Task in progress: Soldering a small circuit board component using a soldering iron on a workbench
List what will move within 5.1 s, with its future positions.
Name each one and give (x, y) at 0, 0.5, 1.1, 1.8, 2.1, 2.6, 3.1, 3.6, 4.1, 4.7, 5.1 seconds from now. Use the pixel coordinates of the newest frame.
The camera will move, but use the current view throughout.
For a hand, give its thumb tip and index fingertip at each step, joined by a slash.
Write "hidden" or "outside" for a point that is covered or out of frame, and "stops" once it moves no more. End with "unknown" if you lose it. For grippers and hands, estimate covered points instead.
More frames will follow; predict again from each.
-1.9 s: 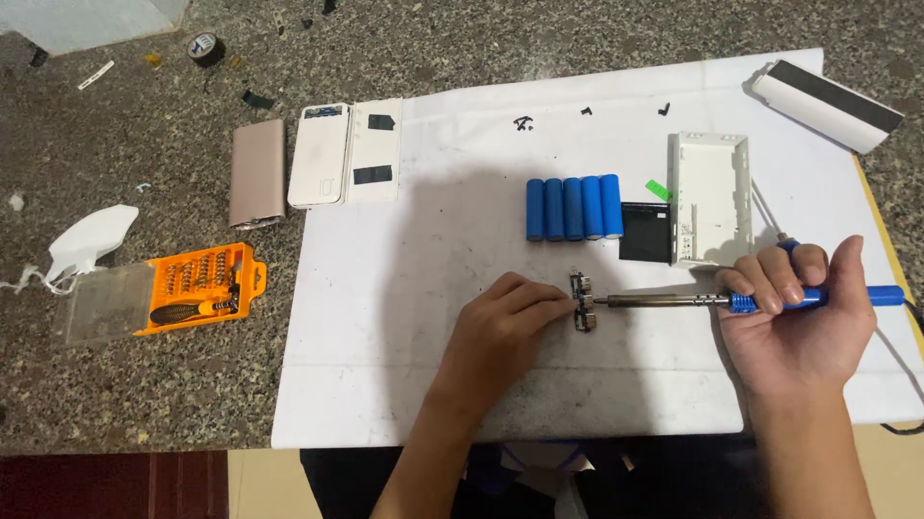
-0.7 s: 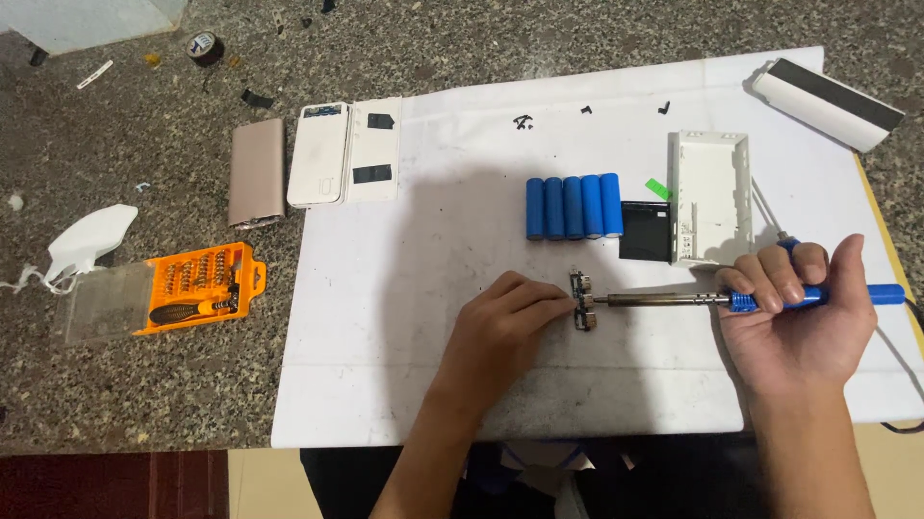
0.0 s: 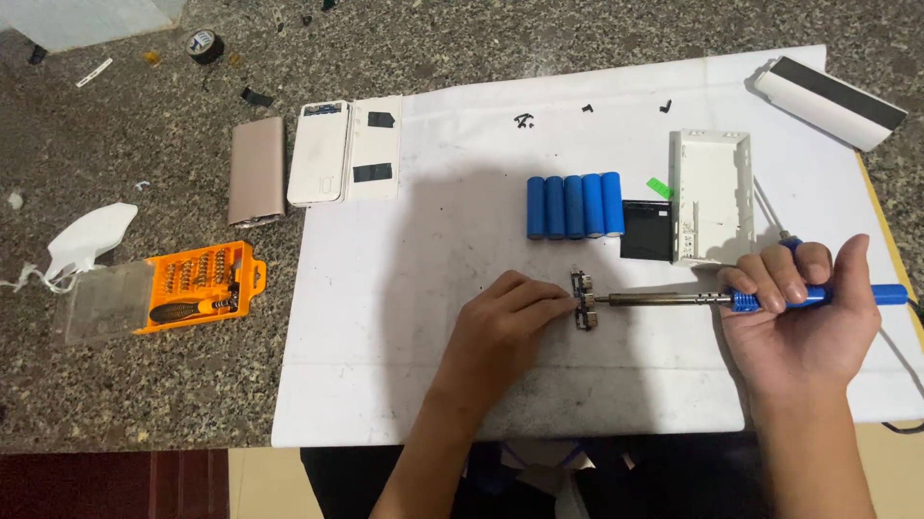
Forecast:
blue-handled soldering iron: (745, 301) (746, 302) (751, 304) (754, 306) (751, 304) (755, 307) (761, 311) (764, 313) stops
left hand: (546, 307)/(570, 300) (549, 307)/(570, 300) (547, 306)/(570, 301) (547, 307)/(571, 300) (549, 305)/(569, 300) (548, 307)/(567, 301) (546, 308)/(569, 301) (544, 306)/(567, 301) (555, 316)/(576, 318) stops
right hand: (861, 234)/(819, 286) (871, 234)/(823, 287) (884, 239)/(830, 291) (886, 241)/(831, 291) (885, 239)/(829, 292) (890, 242)/(835, 294) (893, 248)/(841, 296) (897, 249)/(845, 296) (899, 252)/(846, 295) (895, 249)/(841, 294) (909, 256)/(852, 298)

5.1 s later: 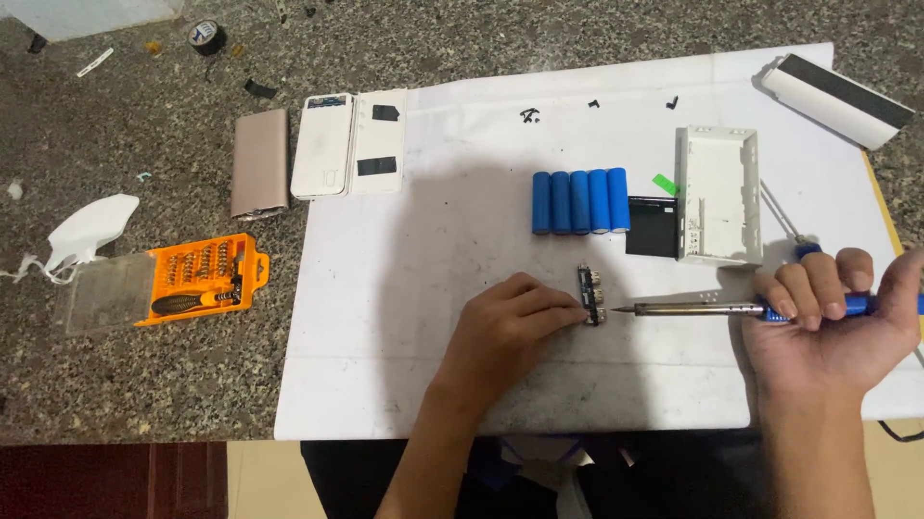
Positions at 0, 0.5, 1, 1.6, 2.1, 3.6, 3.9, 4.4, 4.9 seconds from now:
blue-handled soldering iron: (775, 310) (770, 310) (768, 310) (762, 309) stops
right hand: (919, 253)/(860, 295) (902, 246)/(848, 291) (906, 247)/(845, 290) (894, 240)/(836, 288) (890, 237)/(833, 290) (848, 237)/(830, 284) stops

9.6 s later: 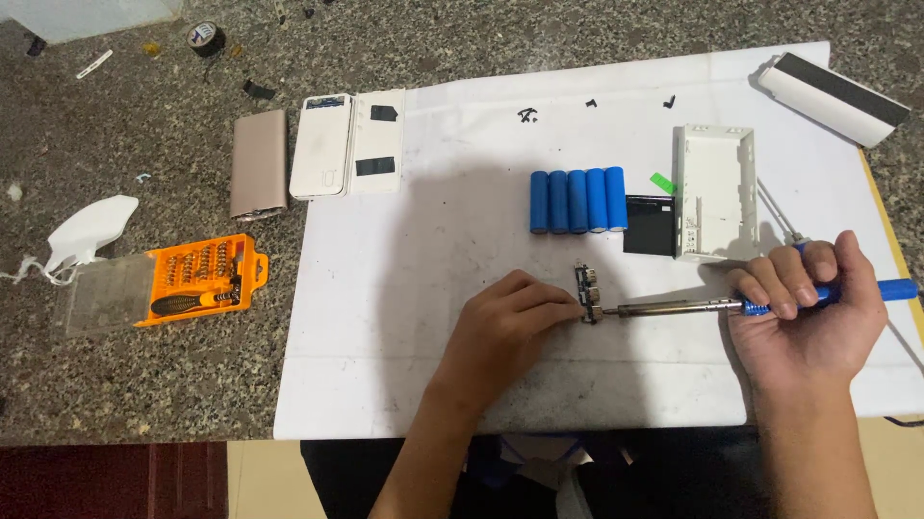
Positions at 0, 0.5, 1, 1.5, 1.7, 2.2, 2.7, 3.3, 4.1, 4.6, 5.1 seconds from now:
left hand: (556, 306)/(582, 309) (555, 307)/(581, 308) (558, 307)/(579, 309) (560, 307)/(580, 310) (555, 307)/(579, 311) (538, 315)/(582, 314) (563, 315)/(581, 312) (549, 317)/(582, 313) (564, 313)/(584, 314) (564, 317)/(584, 315) (545, 312)/(583, 315)

